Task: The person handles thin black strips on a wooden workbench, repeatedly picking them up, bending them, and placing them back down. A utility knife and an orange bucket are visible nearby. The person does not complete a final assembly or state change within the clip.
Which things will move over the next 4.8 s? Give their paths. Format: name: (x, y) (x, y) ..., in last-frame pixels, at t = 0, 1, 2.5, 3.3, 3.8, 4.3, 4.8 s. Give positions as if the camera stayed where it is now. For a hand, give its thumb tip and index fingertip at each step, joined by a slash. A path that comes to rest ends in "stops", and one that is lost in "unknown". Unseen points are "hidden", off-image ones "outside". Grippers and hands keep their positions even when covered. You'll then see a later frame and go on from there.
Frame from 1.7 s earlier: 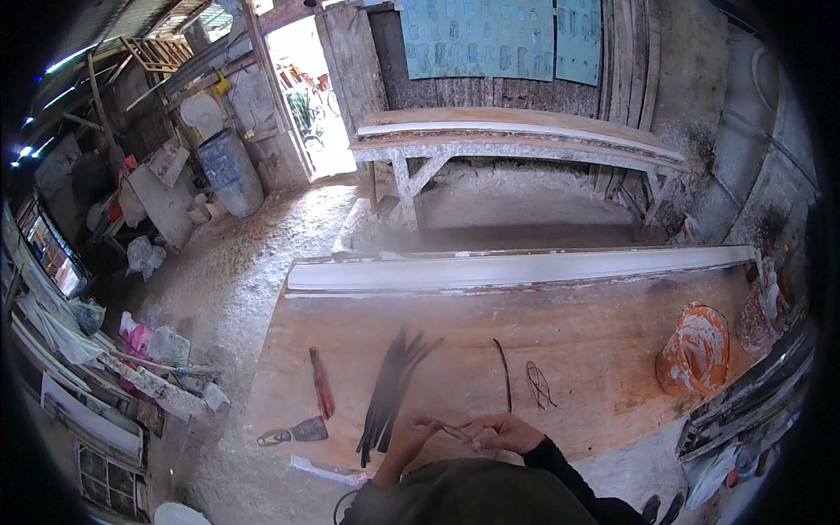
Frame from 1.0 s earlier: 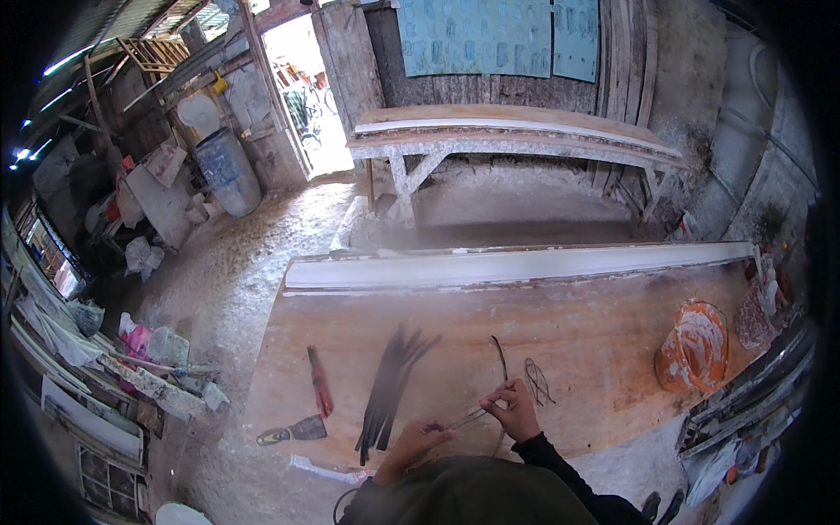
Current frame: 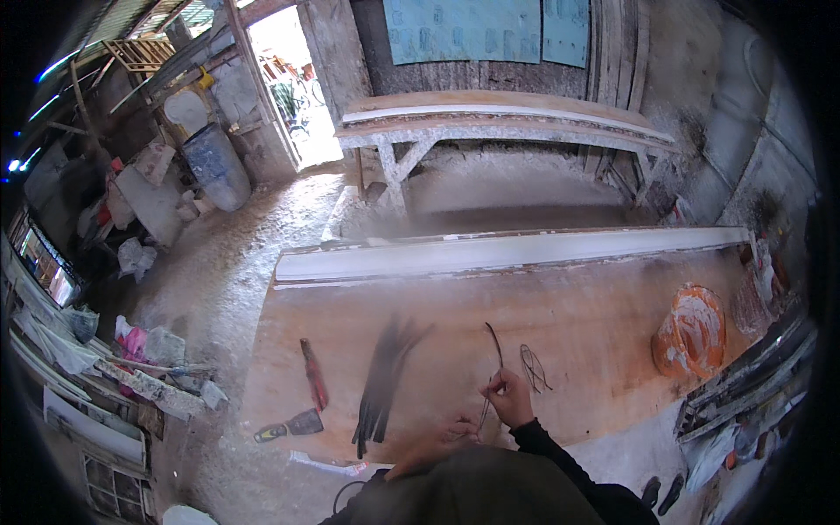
thin black strip: (484, 412) (445, 413) (437, 418) (530, 364) stops
thin black strip: (501, 364) (501, 364) (501, 364) (501, 364) (474, 398) (473, 398) (471, 386)
left hand: (471, 436)/(473, 437) (416, 395)/(411, 394) (410, 398)/(412, 397) (449, 419)/(450, 408) (457, 414)/(457, 395) (423, 411)/(426, 403) (400, 406)/(402, 401)
right hand: (481, 391)/(489, 387) (467, 432)/(454, 423) (462, 434)/(459, 433) (520, 389)/(530, 385) (477, 415)/(478, 405) (499, 400)/(499, 406) (538, 378)/(530, 383)

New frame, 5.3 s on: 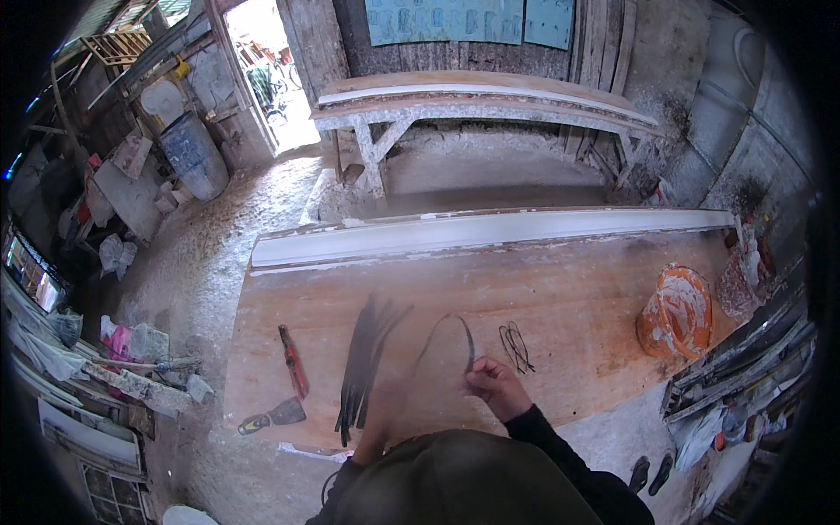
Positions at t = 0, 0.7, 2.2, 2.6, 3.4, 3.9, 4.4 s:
thin black strip: (450, 316) (427, 357) (413, 389) (417, 375) (468, 375) (471, 376) (461, 376)
left hand: (407, 389)/(407, 387) (427, 391)/(429, 392) (424, 395)/(422, 392) (429, 394)/(422, 390) (435, 397)/(436, 393) (437, 400)/(424, 380) (433, 402)/(419, 388)
right hand: (474, 375)/(474, 370) (438, 396)/(440, 391) (437, 398)/(435, 393) (440, 396)/(440, 397) (443, 406)/(443, 402) (447, 400)/(447, 394) (443, 398)/(445, 397)

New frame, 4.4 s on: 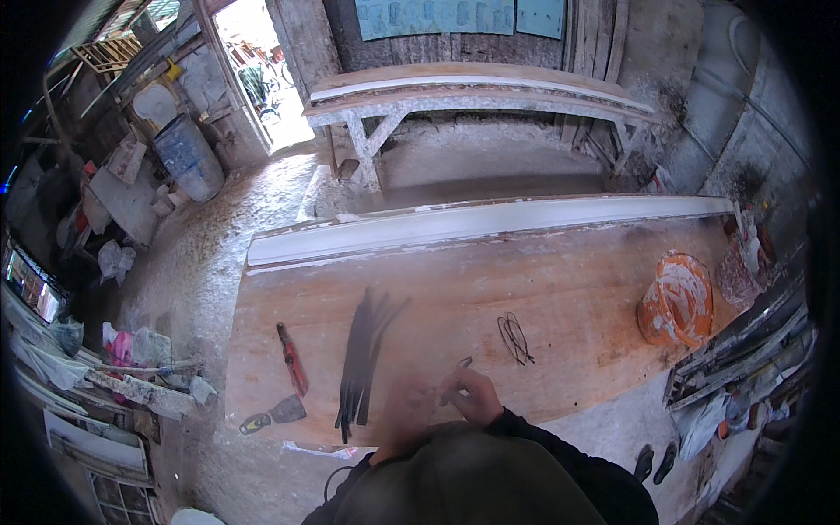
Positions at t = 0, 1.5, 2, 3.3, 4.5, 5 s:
thin black strip: (459, 369) (440, 385) (437, 386) (434, 390) (442, 387) (460, 390)
left hand: (432, 396)/(417, 382) (433, 399)/(421, 387) (435, 393)/(434, 385) (434, 396)/(428, 378) (428, 386)/(424, 390) (447, 420)/(445, 418)
right hand: (441, 392)/(444, 390) (442, 397)/(442, 397) (444, 389)/(441, 389) (435, 397)/(436, 391) (461, 392)/(455, 382) (467, 370)/(469, 363)

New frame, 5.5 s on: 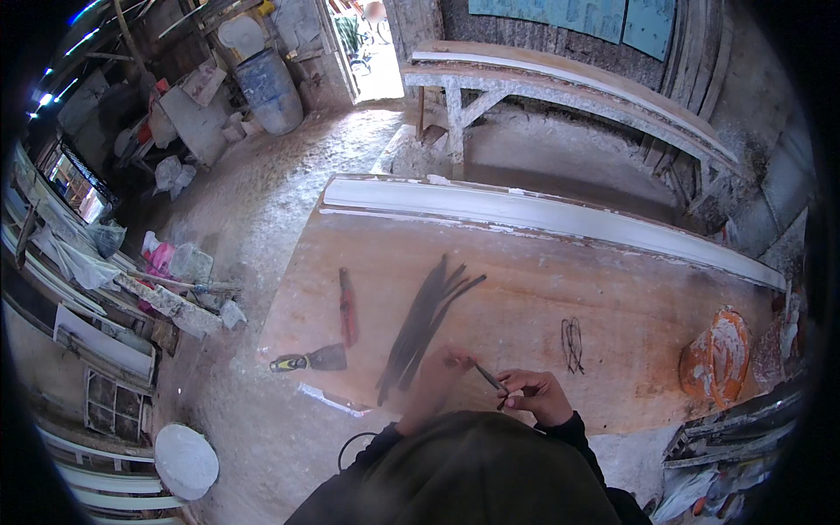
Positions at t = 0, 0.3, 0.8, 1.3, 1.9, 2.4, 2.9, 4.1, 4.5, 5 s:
thin black strip: (488, 377) (516, 389) (499, 372) (499, 372) (497, 372) (508, 376) (524, 381) (528, 384) (499, 363) (487, 366)
left hand: (469, 361)/(466, 359) (499, 394)/(501, 393) (474, 366)/(473, 361) (487, 369)/(488, 366) (475, 370)/(472, 366) (498, 385)/(499, 378) (511, 423)/(503, 419) (518, 412)/(524, 409) (473, 362)/(474, 358) (452, 345)/(450, 340)
right hand: (506, 403)/(502, 394) (520, 373)/(525, 369) (522, 384)/(518, 375) (507, 390)/(511, 384) (525, 390)/(524, 384) (519, 378)/(525, 375) (528, 355)/(528, 348) (527, 358)/(536, 359) (520, 371)/(525, 369) (508, 383)/(510, 384)

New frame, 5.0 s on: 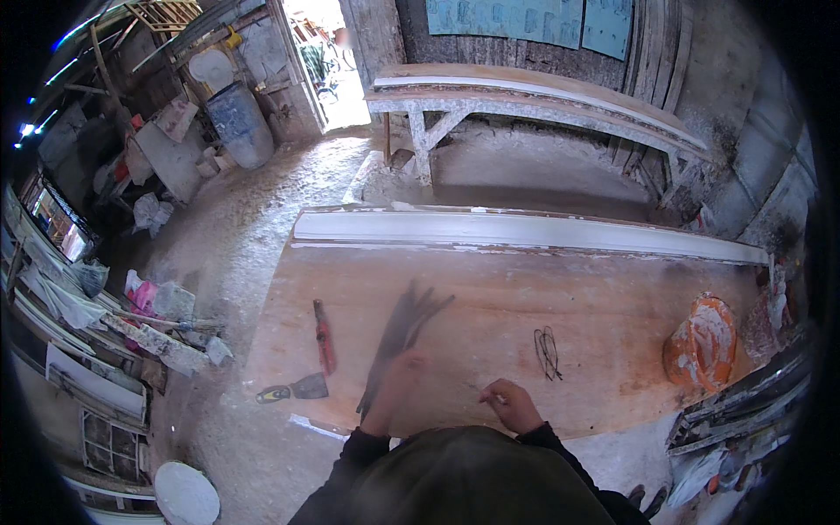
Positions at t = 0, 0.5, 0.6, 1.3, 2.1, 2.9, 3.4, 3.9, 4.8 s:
thin black strip: (459, 382) (548, 354) (547, 351) (547, 354) hidden hidden hidden hidden hidden
wide black strip: hidden (406, 347) (405, 347) (463, 360) (468, 362) (478, 367) (469, 365) (465, 377) (454, 381)
left hand: (427, 365)/(425, 361) (411, 357)/(404, 344) (410, 356)/(404, 345) (461, 380)/(457, 357) (451, 375)/(453, 371) (456, 369)/(463, 369) (462, 382)/(461, 381) (463, 391)/(464, 385) (434, 389)/(440, 381)
right hand: (485, 396)/(488, 397) (558, 365)/(565, 360) (549, 367)/(555, 360) (461, 371)/(464, 369) (471, 376)/(476, 376) (484, 378)/(485, 376) (477, 384)/(474, 382) (472, 390)/(476, 384) (481, 386)/(488, 379)

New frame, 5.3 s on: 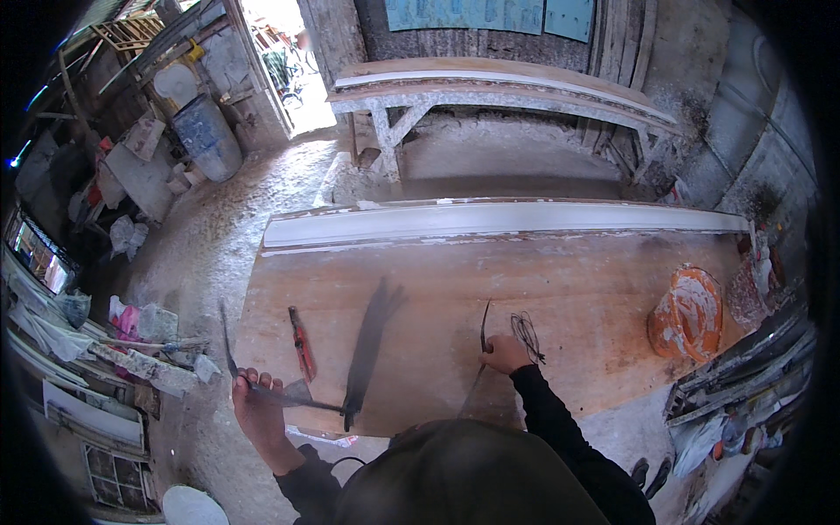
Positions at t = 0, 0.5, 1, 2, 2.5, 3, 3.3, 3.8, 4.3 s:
wide black strip: (245, 383) (410, 360) (438, 362) (435, 367) (245, 379) (427, 365) (436, 359) (434, 364) (238, 383)
left hand: (240, 380)/(249, 374) (408, 369)/(407, 364) (434, 381)/(433, 375) (423, 388)/(428, 380) (252, 386)/(257, 377) (416, 373)/(414, 369) (427, 378)/(425, 374) (423, 379)/(427, 374) (241, 382)/(245, 375)
right hand: (481, 358)/(490, 354) (458, 357)/(458, 350) (447, 377)/(445, 372) (448, 375)/(456, 370) (469, 355)/(477, 352) (439, 371)/(437, 368) (441, 378)/(443, 379) (447, 376)/(451, 368) (469, 361)/(478, 359)

